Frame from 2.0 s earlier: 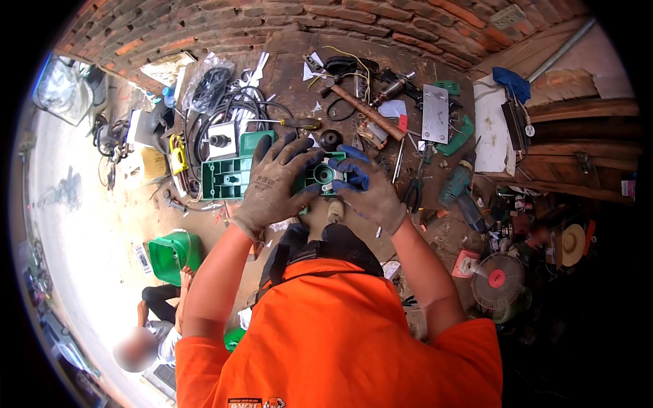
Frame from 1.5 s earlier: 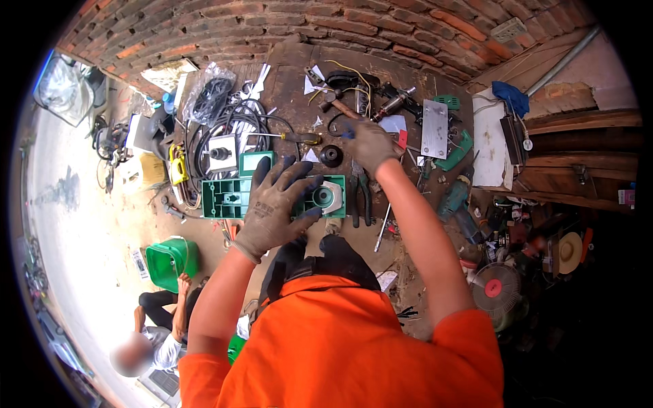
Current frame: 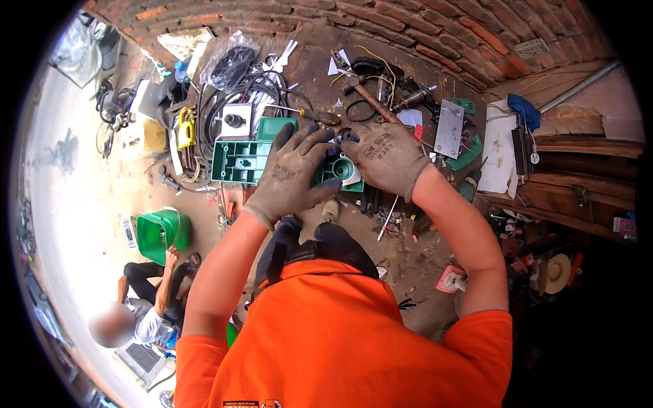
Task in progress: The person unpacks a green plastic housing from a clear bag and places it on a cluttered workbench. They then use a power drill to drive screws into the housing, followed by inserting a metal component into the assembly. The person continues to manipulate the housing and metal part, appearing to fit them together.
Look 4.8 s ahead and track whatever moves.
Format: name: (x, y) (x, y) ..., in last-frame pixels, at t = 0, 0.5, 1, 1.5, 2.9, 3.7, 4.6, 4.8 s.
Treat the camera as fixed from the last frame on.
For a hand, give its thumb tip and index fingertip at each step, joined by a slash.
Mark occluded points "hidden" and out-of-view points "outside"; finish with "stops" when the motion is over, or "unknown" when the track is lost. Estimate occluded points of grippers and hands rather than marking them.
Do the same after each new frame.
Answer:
green plastic housing: (273, 163) (271, 163) (277, 160) (270, 159) (275, 149) (285, 151) (277, 162) (274, 165)
teal cordless drill: (467, 191) (467, 191) (467, 191) (467, 191) (467, 191) (467, 191) (439, 237) (421, 232)
left hand: (331, 186)/(332, 145) (335, 184)/(337, 148) (337, 182)/(337, 146) (332, 171)/(331, 138) (332, 162)/(333, 128) (333, 183)/(338, 156) (316, 199)/(332, 195) (316, 202)/(332, 196)
right hand: (360, 157)/(353, 149) (353, 162)/(353, 156) (353, 151)/(351, 141) (344, 149)/(341, 138) (332, 310)/(332, 302) (446, 218)/(470, 196) (425, 258)/(434, 235) (407, 255)/(412, 234)

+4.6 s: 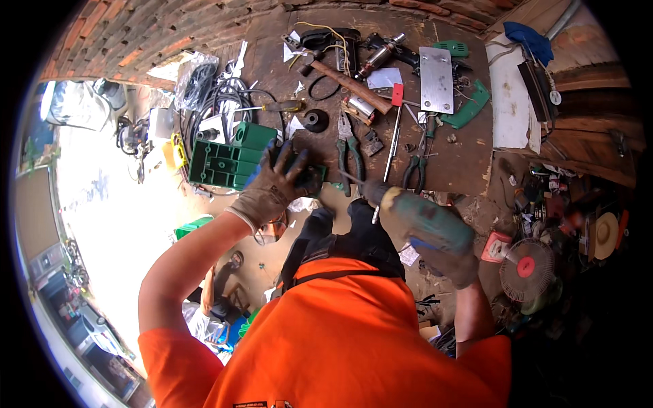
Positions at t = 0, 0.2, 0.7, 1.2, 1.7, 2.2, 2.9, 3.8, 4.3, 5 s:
green plastic housing: (250, 163) (248, 167) (251, 166) (252, 167) (252, 166) (254, 163) (261, 149) (271, 165) (252, 145) (252, 145)
teal cordless drill: (423, 217) (398, 214) (387, 208) (379, 203) (380, 202) (375, 203) (379, 195) (403, 182) (414, 185) (401, 170)
left hand: (297, 190)/(315, 182) (298, 193)/(316, 183) (304, 194)/(313, 187) (305, 191)/(319, 183) (306, 189)/(317, 179) (306, 190)/(317, 178) (264, 180)/(258, 133) (238, 143)/(221, 134) (214, 156)/(188, 144) (208, 139)/(201, 128)
right hand: (417, 243)/(425, 214) (391, 241)/(395, 215) (381, 236)/(385, 207) (378, 231)/(381, 202) (384, 232)/(383, 196) (388, 223)/(384, 183) (390, 221)/(381, 168) (405, 219)/(400, 187) (417, 218)/(406, 200) (398, 203)/(393, 170)

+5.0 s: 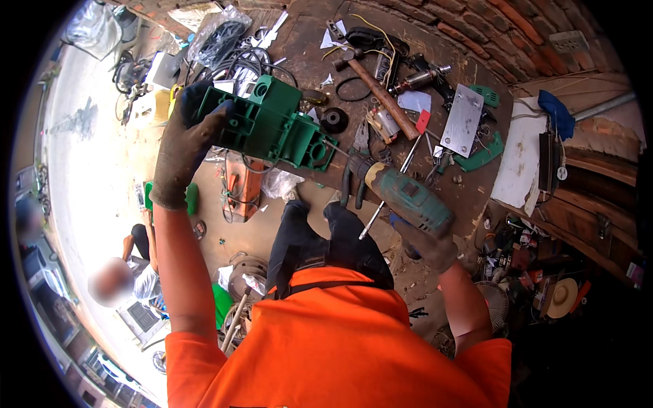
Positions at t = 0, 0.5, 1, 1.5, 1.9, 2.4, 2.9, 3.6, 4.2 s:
green plastic housing: (267, 126) (267, 126) (268, 126) (269, 122) (269, 127) (259, 147) (264, 137) (271, 134) (272, 134)
teal cordless drill: (410, 199) (411, 190) (407, 202) (405, 208) (406, 215) (396, 205) (408, 188) (398, 175) (400, 189)
left hand: (222, 106)/(216, 89) (239, 106)/(229, 97) (239, 111)/(230, 98) (242, 107)/(227, 97) (227, 141)/(240, 78) (250, 152)/(261, 100) (263, 151)/(268, 107) stops
right hand: (394, 228)/(401, 196) (404, 222)/(411, 181) (401, 221)/(407, 181) (400, 221)/(396, 186) (388, 246)/(393, 199) (410, 206)/(384, 187) (413, 212)/(401, 181) (411, 199)/(395, 174) (416, 206)/(399, 189)

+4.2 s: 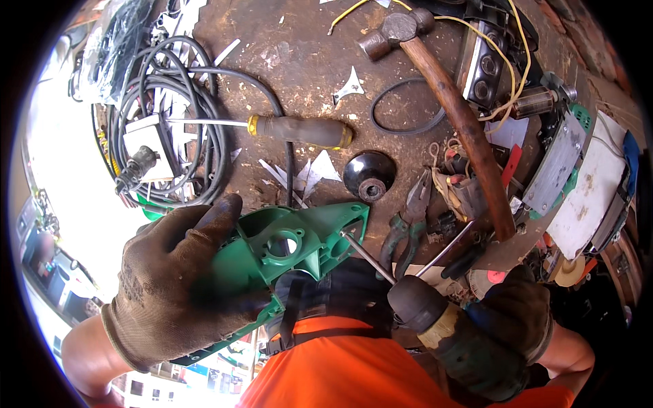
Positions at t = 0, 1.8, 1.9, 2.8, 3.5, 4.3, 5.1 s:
green plastic housing: (257, 265) (248, 260) (248, 262) (228, 356) (235, 361) (241, 329) (183, 315)
teal cordless drill: (464, 347) (473, 340) (476, 347) (507, 249) stops
left hand: (261, 311)/(228, 195) (248, 279)/(231, 181) (246, 277)/(232, 181) (189, 380)/(157, 300) (216, 357)/(168, 311) (292, 330)/(257, 341) (163, 323)/(111, 261)
right hand: (474, 322)/(462, 311) (465, 338)/(479, 289) (470, 344)/(489, 296) (488, 237)/(526, 220) (289, 375)/(277, 328) (325, 338)/(326, 298) (369, 211)/(380, 168)

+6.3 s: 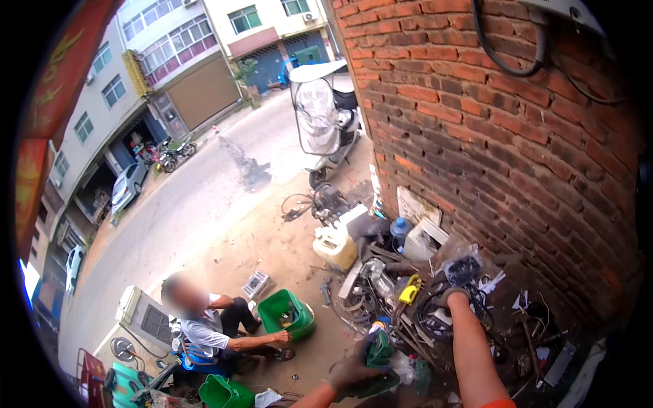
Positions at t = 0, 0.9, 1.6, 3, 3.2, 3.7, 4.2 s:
green plastic housing: (377, 362) (431, 334) (463, 333) stops
metal base plate with spring post: hidden (501, 306) (516, 335) (499, 344) (504, 344) (505, 345) (504, 335)
left hand: (386, 370)/(373, 333) (451, 362)/(473, 324) (472, 366)/(495, 335) (475, 364)/(500, 329) (475, 363)/(500, 330) (472, 369)/(498, 335) (473, 361)/(498, 323)
right hand: (433, 303)/(445, 293) (513, 287)/(508, 280) (532, 331)/(529, 324) (493, 350)/(502, 336) (494, 351)/(503, 336) (497, 351)/(505, 339) (512, 338)/(514, 326)

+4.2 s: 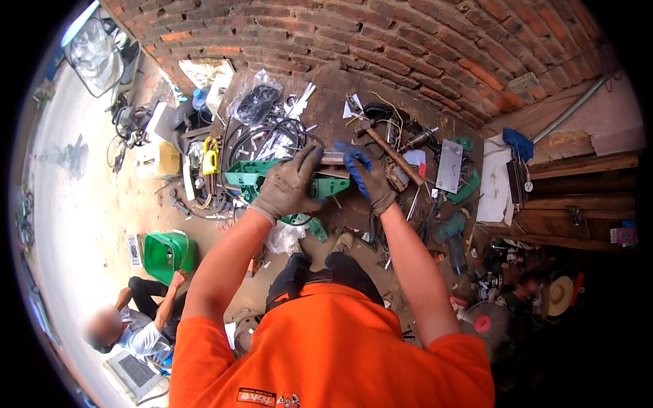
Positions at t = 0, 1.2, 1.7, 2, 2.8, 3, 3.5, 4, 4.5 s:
green plastic housing: (281, 184) (314, 221) (321, 219) (315, 234) (322, 221) (323, 219) (322, 223) (324, 225) (313, 227)
metal base plate with spring post: (333, 158) (302, 165) (302, 175) (300, 184) (299, 194) (297, 195) (297, 186) (301, 190) (294, 185)
left hand: (318, 202)/(318, 148) (322, 230)/(303, 117) (316, 227)/(306, 136) (324, 245)/(309, 141) (318, 255)/(313, 148) (312, 258)/(315, 149) (313, 249)/(322, 154) (319, 252)/(318, 162) (315, 234)/(309, 166)
right hand: (349, 157)/(345, 141) (323, 246)/(319, 191) (324, 250)/(329, 190) (322, 265)/(317, 198) (321, 262)/(323, 196) (326, 258)/(327, 195) (326, 259)/(332, 198) (327, 263)/(329, 203) (321, 265)/(320, 204)

